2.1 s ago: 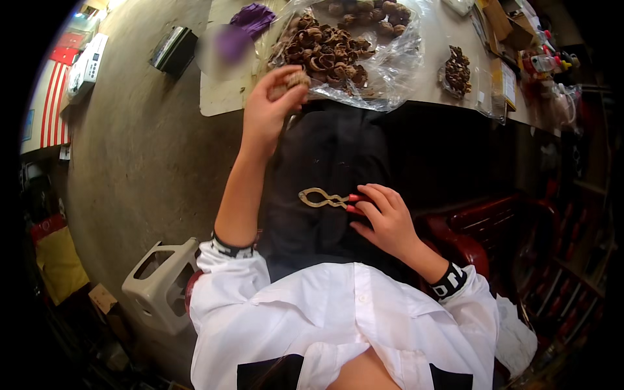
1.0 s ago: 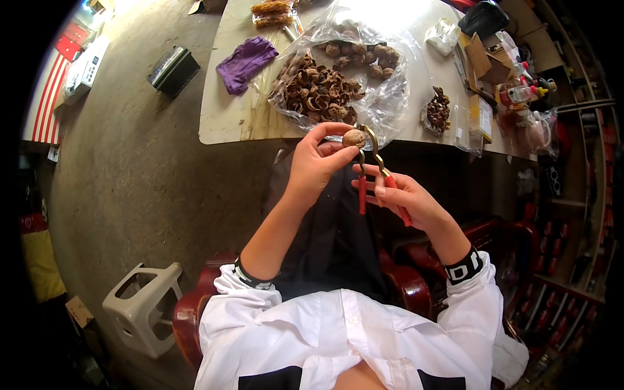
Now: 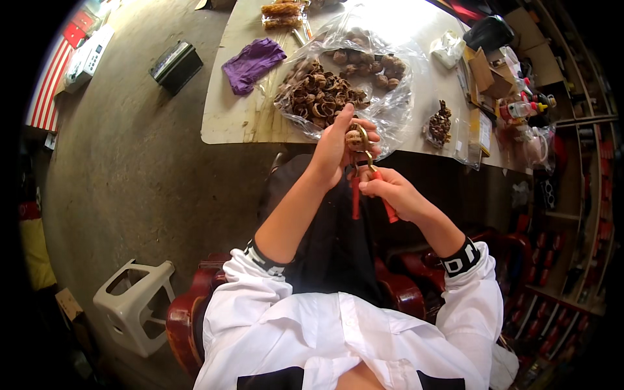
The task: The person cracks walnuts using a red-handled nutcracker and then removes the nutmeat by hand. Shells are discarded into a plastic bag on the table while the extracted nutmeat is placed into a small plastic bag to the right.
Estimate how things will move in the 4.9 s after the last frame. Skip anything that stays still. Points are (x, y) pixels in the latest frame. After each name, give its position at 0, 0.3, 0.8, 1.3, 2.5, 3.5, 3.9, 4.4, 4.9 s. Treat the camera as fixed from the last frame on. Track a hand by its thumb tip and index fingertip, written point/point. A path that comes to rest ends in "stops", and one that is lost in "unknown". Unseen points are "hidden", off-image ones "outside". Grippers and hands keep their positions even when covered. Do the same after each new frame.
red-handled nutcracker: (366, 170) (366, 154) (365, 148) (363, 148) (367, 151) stops
walnut: (356, 139) (359, 124) (356, 119) (357, 121) (362, 124) (368, 128) (365, 126) stops
left hand: (349, 107)/(365, 126) (347, 84)/(361, 109) (334, 90)/(360, 102) (340, 92)/(362, 109) (345, 91)/(370, 112) (358, 97)/(371, 119) (342, 98)/(373, 116) (346, 98)/(370, 116) (355, 102)/(375, 115)
right hand: (362, 185)/(355, 179) (366, 177)/(348, 168) (364, 171)/(354, 169) (361, 175)/(346, 167) (360, 172)/(354, 168) (358, 173)/(353, 176) (358, 172)/(358, 173) (358, 175)/(356, 171) (372, 165)/(348, 161)

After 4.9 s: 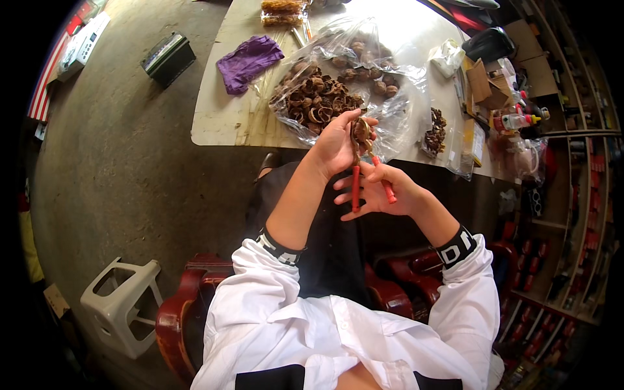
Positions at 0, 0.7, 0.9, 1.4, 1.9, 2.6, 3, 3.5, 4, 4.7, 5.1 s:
red-handled nutcracker: (366, 164) (371, 162) (368, 162) (368, 160) (360, 196) (331, 233) stops
walnut: (362, 132) (364, 132) (361, 132) (360, 131) (349, 126) (367, 170) (367, 200) (374, 218) (381, 170) (353, 142) (345, 135)
left hand: (354, 108)/(373, 123) (357, 121)/(380, 122) (352, 109)/(375, 123) (350, 103)/(371, 123) (349, 119)/(356, 113) (356, 185)/(364, 154) (365, 200)/(371, 188) (375, 227)/(381, 211) (365, 155)/(376, 165) (356, 123)/(352, 140) (340, 118)/(346, 143)
right hand: (369, 176)/(344, 170) (375, 176)/(353, 172) (365, 180)/(353, 176) (373, 179)/(344, 169) (361, 225)/(352, 213) (350, 181)/(369, 176) (354, 203)/(384, 198) (358, 232)/(395, 214) (386, 184)/(386, 166) (366, 124)/(360, 138) (358, 129)/(352, 146)

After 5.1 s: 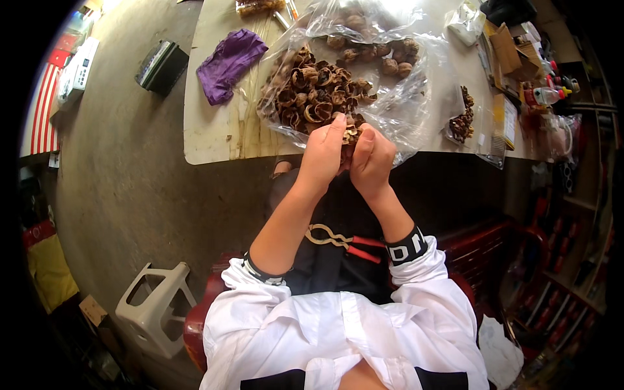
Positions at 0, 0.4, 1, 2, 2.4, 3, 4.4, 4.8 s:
walnut: (350, 135) (346, 128) (343, 118) (340, 118) (347, 118) (353, 121) (359, 125) (359, 124)
left hand: (342, 114)/(353, 144) (334, 106)/(350, 135) (343, 108)/(348, 121) (329, 106)/(347, 108) (338, 108)/(360, 108) (357, 126)/(366, 114) (364, 140)/(366, 112) (367, 138)/(366, 112)
right hand: (363, 128)/(361, 146) (370, 114)/(350, 139) (356, 115)/(361, 103) (348, 124)/(353, 115) (353, 126)/(357, 116) (365, 123)/(362, 115) (366, 130)/(367, 128) (370, 126)/(368, 126)

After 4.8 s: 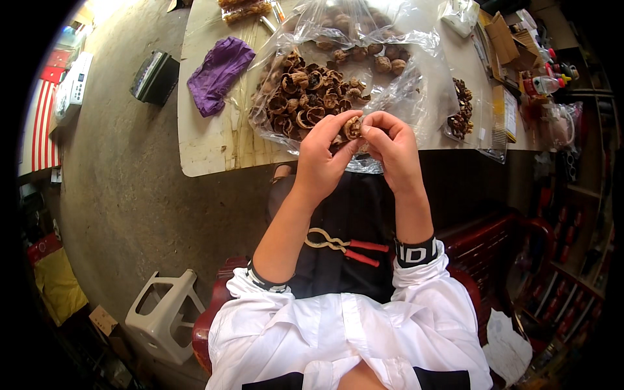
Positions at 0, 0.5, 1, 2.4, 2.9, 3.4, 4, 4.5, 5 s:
walnut: (352, 128) (352, 128) (328, 127) (333, 132) (332, 133) (328, 125) (323, 120) (337, 115) (348, 122)
left hand: (361, 141)/(358, 115) (359, 140)/(357, 114) (337, 129)/(328, 99) (323, 114)/(347, 108) (319, 114)/(344, 115) (312, 111)/(339, 103) (308, 107)/(329, 98) (330, 111)/(342, 104) (342, 116)/(351, 117)
right hand: (364, 129)/(361, 129) (359, 128)/(358, 127) (407, 110)/(373, 98) (346, 123)/(330, 141) (338, 128)/(331, 140) (345, 122)/(329, 125) (329, 133)/(328, 117) (340, 130)/(346, 115) (352, 131)/(356, 119)

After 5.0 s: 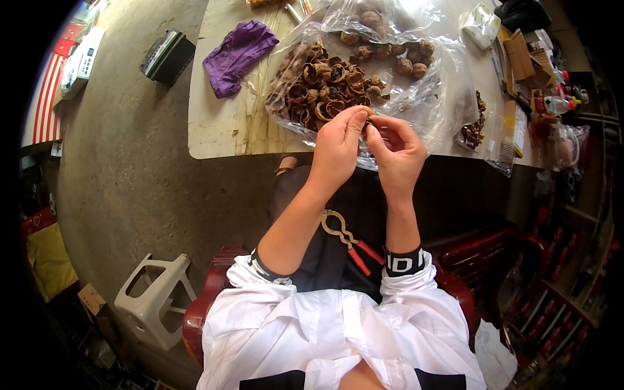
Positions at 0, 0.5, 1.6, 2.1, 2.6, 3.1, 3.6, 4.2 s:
walnut: (367, 119) (363, 125) (373, 130) (380, 136) (371, 130) (372, 133) hidden hidden
left hand: (362, 112)/(370, 115) (355, 114)/(369, 114) (366, 122)/(375, 122) (369, 124)/(383, 130) (358, 113)/(374, 132) (362, 119)/(378, 138) (361, 112)/(356, 83) (353, 116)/(359, 103)
right hand: (370, 128)/(375, 117) (363, 132)/(370, 121) (371, 138)/(376, 126) (391, 135)/(386, 127) (376, 137)/(381, 120) (380, 137)/(382, 130) (423, 128)/(404, 108) (436, 129)/(408, 101)

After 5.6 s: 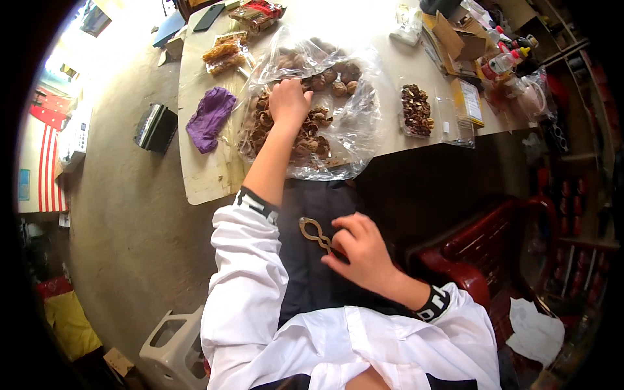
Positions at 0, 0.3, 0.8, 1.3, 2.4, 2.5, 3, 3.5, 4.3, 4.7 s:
red-handled nutcracker: (324, 242) (329, 248) (332, 248) (337, 267) (326, 283) (326, 282) (321, 271) (325, 268) (329, 272) (322, 272)
walnut: hidden (299, 92) (264, 211) (300, 241) (315, 257) (313, 254) (306, 234) (312, 229) (320, 234) (317, 230)
left hand: (307, 94)/(296, 86) (303, 100)/(293, 87) (268, 220)/(258, 199) (302, 253)/(292, 230) (299, 234)/(321, 236) (294, 232)/(318, 233) (277, 216)/(316, 215) (298, 226)/(322, 212) (319, 235)/(331, 217) (313, 232)/(327, 214)
right hand: (332, 258)/(340, 245) (338, 272)/(345, 259) (341, 271)/(349, 261) (350, 284)/(332, 275) (337, 303)/(322, 274) (337, 304)/(319, 269) (332, 299)/(316, 283) (353, 291)/(313, 273) (350, 303)/(312, 263) (351, 297)/(307, 262)

